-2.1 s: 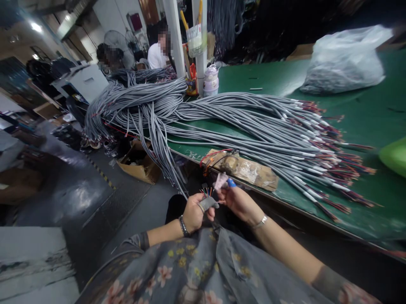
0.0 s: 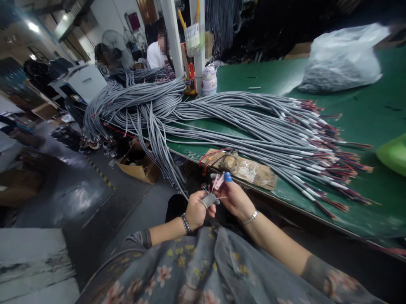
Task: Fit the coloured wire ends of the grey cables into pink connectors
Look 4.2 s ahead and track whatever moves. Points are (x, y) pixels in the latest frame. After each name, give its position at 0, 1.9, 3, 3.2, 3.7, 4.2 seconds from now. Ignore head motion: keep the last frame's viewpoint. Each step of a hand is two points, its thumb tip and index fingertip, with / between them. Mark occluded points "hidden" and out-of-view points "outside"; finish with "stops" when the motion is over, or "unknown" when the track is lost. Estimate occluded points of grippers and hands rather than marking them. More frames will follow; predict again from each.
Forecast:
left hand: (216, 193)/(214, 203) (214, 189)/(214, 197) (212, 197)/(211, 205) (212, 197)/(211, 199) (208, 195)/(207, 194) (213, 193)/(211, 193)

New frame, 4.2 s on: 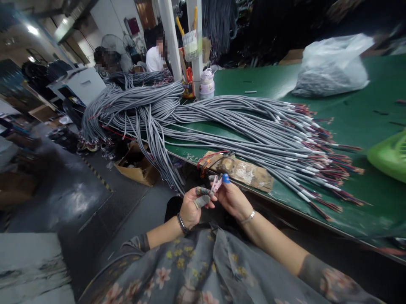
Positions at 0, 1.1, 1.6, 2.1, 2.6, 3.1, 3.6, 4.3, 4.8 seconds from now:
grey cable bunch with coloured wire ends: hidden hidden (201, 142) (203, 144) (204, 133) (218, 141) (279, 196) (170, 202) (177, 200)
left hand: (211, 195)/(209, 195) (190, 158)/(193, 149) (183, 148)/(178, 140) (184, 149)/(181, 142) (183, 132)/(183, 121) (203, 141)/(204, 136) (277, 196)/(280, 189) (203, 214)/(196, 221) (218, 212)/(209, 217)
right hand: (222, 173)/(211, 180) (257, 186)/(254, 190) (257, 186)/(255, 191) (255, 185)/(250, 189) (258, 187)/(256, 192) (258, 185)/(257, 192) (266, 179)/(258, 185) (264, 185)/(262, 185) (207, 202)/(212, 208)

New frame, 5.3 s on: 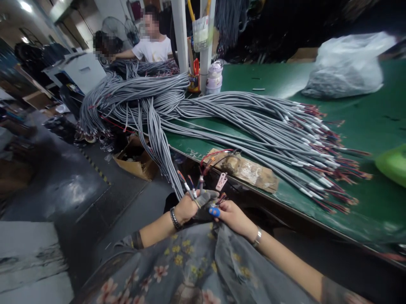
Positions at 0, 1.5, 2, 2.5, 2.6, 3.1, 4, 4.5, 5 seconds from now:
left hand: (212, 195)/(217, 198) (219, 201)/(211, 214) (214, 197)/(207, 209) (218, 201)/(209, 212) (219, 202)/(209, 213) (223, 212)/(210, 219) (220, 192)/(216, 197) (222, 197)/(214, 202) (221, 204)/(211, 213)
right hand: (208, 209)/(216, 219) (215, 197)/(217, 203) (214, 199)/(216, 202) (214, 197)/(216, 202) (212, 197)/(213, 200) (211, 194)/(215, 198) (231, 174)/(221, 188) (227, 171)/(216, 181) (221, 197)/(217, 200)

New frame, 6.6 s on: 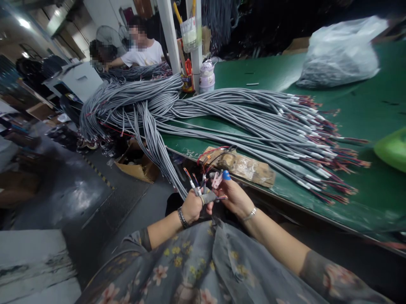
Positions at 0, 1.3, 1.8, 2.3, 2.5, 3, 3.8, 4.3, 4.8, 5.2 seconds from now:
grey cable bunch with coloured wire ends: (181, 190) (180, 189) (180, 190) (180, 191) (179, 192) (179, 191) (179, 191) (177, 194) (179, 198) (179, 197)
left hand: (218, 191)/(211, 201) (213, 189)/(210, 200) (213, 189)/(209, 201) (216, 191)/(211, 204) (214, 195)/(209, 207) (211, 189)/(208, 200) (214, 190)/(209, 200) (210, 196)/(205, 207) (227, 219)/(215, 222) (221, 204)/(212, 212)
right hand: (223, 171)/(210, 178) (222, 171)/(214, 179) (225, 171)/(211, 183) (224, 170)/(214, 178) (225, 169)/(214, 177) (219, 174)/(216, 181) (218, 175)/(215, 179) (217, 186)/(211, 189) (206, 203)/(210, 204) (222, 200)/(217, 197)

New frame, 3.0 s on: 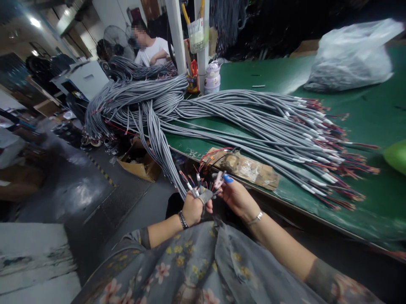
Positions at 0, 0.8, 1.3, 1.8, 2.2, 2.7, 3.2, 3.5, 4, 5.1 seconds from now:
left hand: (214, 189)/(210, 201) (216, 190)/(210, 200) (212, 196)/(206, 207) (228, 220)/(216, 222) (222, 205)/(214, 213) (222, 208)/(214, 218) (207, 191)/(208, 201) (210, 195)/(208, 208) (211, 196)/(210, 211) (210, 196)/(208, 208)
right hand: (221, 174)/(218, 181) (221, 175)/(217, 179) (220, 186)/(213, 190) (208, 203)/(211, 204) (224, 201)/(218, 197) (214, 201)/(214, 205) (212, 199)/(215, 203) (217, 192)/(216, 199) (209, 193)/(212, 198) (213, 194)/(215, 196)

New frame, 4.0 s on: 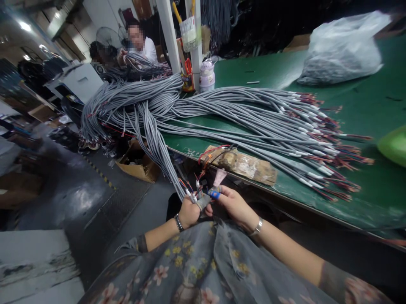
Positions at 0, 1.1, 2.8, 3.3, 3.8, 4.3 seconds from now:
grey cable bunch with coloured wire ends: (181, 193) (181, 191) (183, 185) stops
left hand: (210, 195)/(210, 209) (210, 195)/(208, 206) (215, 192)/(213, 196) (213, 196)/(212, 204) (215, 185)/(212, 193) (216, 189)/(212, 196)

